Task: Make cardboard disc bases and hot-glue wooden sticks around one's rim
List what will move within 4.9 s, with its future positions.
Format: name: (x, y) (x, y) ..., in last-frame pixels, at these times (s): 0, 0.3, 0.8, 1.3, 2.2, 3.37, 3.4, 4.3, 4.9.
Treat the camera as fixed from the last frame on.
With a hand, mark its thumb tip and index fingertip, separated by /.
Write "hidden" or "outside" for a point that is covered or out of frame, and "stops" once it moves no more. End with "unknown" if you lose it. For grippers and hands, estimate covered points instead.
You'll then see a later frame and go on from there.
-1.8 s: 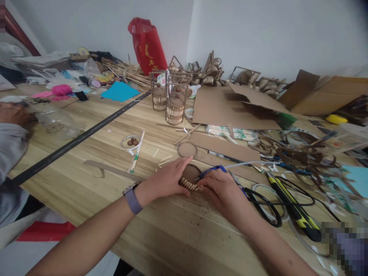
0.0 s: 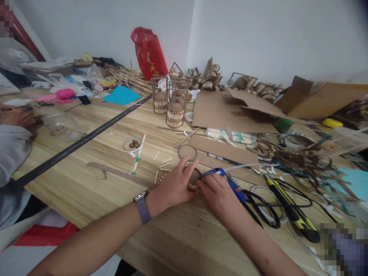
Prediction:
blue hot glue gun: (224, 175) (216, 177) (223, 174) (234, 185) (228, 189) stops
right hand: (199, 187)/(195, 188) (209, 181)/(208, 177) (225, 181)/(223, 182) (224, 192)/(220, 190) (218, 192)/(216, 196) (218, 193)/(216, 196) (218, 193)/(216, 196) (217, 194)/(211, 192) (220, 193)/(220, 193)

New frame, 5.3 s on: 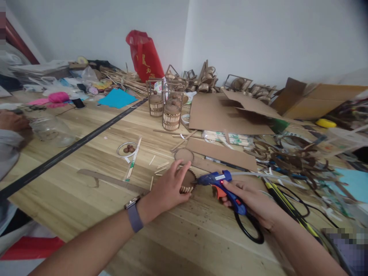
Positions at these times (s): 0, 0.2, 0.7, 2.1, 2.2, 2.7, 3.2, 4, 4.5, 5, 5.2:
right hand: (221, 180)/(220, 191) (219, 179)/(224, 193) (191, 166)/(192, 168) (196, 181)/(191, 185) (196, 181)/(190, 186) (196, 182)/(192, 188) (195, 184)/(191, 190) (194, 187)/(189, 191) (195, 190)/(192, 193) stops

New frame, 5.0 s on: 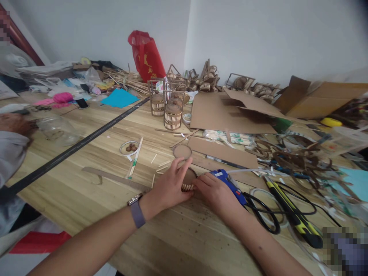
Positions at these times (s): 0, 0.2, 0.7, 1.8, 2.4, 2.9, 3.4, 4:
blue hot glue gun: (224, 178) (224, 178) (211, 179) (230, 181) (230, 194) (223, 197) (220, 197) (219, 198)
right hand: (195, 187)/(194, 191) (196, 186)/(193, 191) (205, 182)/(203, 177) (227, 193)/(229, 194) (218, 202)/(218, 203) (215, 201)/(216, 206) (213, 201)/(216, 207) (211, 202)/(215, 208)

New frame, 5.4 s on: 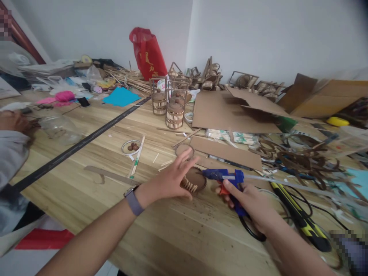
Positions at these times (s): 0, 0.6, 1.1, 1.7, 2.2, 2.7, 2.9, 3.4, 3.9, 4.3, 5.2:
blue hot glue gun: (229, 179) (220, 175) (218, 173) (220, 174) (220, 174) (220, 174) (220, 174) (220, 174) (219, 173) (223, 173) (230, 187)
short wooden stick: (167, 163) (175, 161) (182, 160) (201, 185) (198, 189) (197, 190) (197, 189) hidden hidden hidden hidden
left hand: (191, 195)/(198, 156) (164, 164)/(165, 168) (177, 163)/(179, 162) (199, 187)/(196, 169) (192, 198)/(197, 160) (192, 196)/(198, 160) (194, 196)/(199, 160) (194, 190)/(199, 158) (193, 191)/(198, 158) (193, 190)/(199, 159) (185, 185)/(195, 156)
right hand: (220, 180)/(219, 193) (223, 182)/(221, 179) (223, 181)/(219, 178) (207, 182)/(205, 185) (200, 187)/(197, 191) (200, 187)/(198, 191) (200, 186)/(198, 191) (200, 186)/(199, 192) (220, 178)/(221, 178) (225, 183)/(223, 180) (221, 194)/(218, 196)

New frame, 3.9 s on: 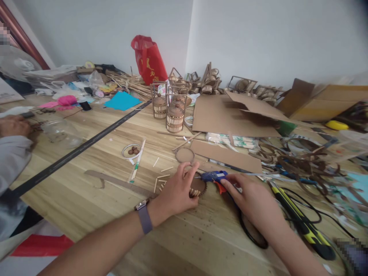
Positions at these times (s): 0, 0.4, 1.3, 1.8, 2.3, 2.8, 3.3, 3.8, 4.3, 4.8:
blue hot glue gun: (219, 178) (223, 177) (230, 193) (227, 197) stops
cardboard disc base with sticks around its rim: (197, 186) (197, 186) (191, 181) stops
left hand: (193, 196)/(198, 163) (193, 195)/(199, 163) (185, 190)/(195, 161) stops
right hand: (221, 183)/(221, 182) (225, 188)/(223, 184) (222, 199)/(219, 201) (219, 202)/(221, 209) (218, 203)/(221, 209) (217, 203)/(218, 207) (217, 203)/(216, 207) (217, 202)/(214, 202) stops

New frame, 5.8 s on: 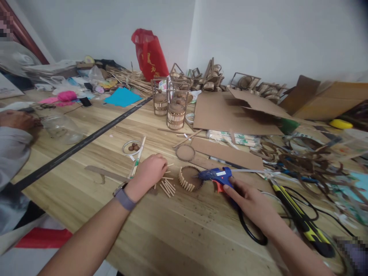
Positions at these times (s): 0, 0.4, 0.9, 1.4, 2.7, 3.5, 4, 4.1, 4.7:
blue hot glue gun: (221, 177) (217, 177) (217, 174) (217, 174) (217, 174) (215, 178) (218, 178) (218, 177) (235, 190)
short wooden stick: (169, 166) (169, 159) (200, 182) (191, 188) (191, 187) hidden hidden hidden hidden
left hand: (165, 164)/(165, 169) (163, 160)/(164, 164) (194, 183)/(193, 186) (187, 199)/(191, 157) (187, 189)/(196, 157) (187, 188)/(196, 158) stops
right hand: (223, 184)/(219, 185) (223, 185)/(219, 181) (201, 183)/(198, 182) (195, 185)/(192, 188) (193, 184)/(191, 188) (206, 176)/(204, 175) (220, 183)/(221, 189) (223, 181)/(222, 187) (221, 198)/(223, 198)

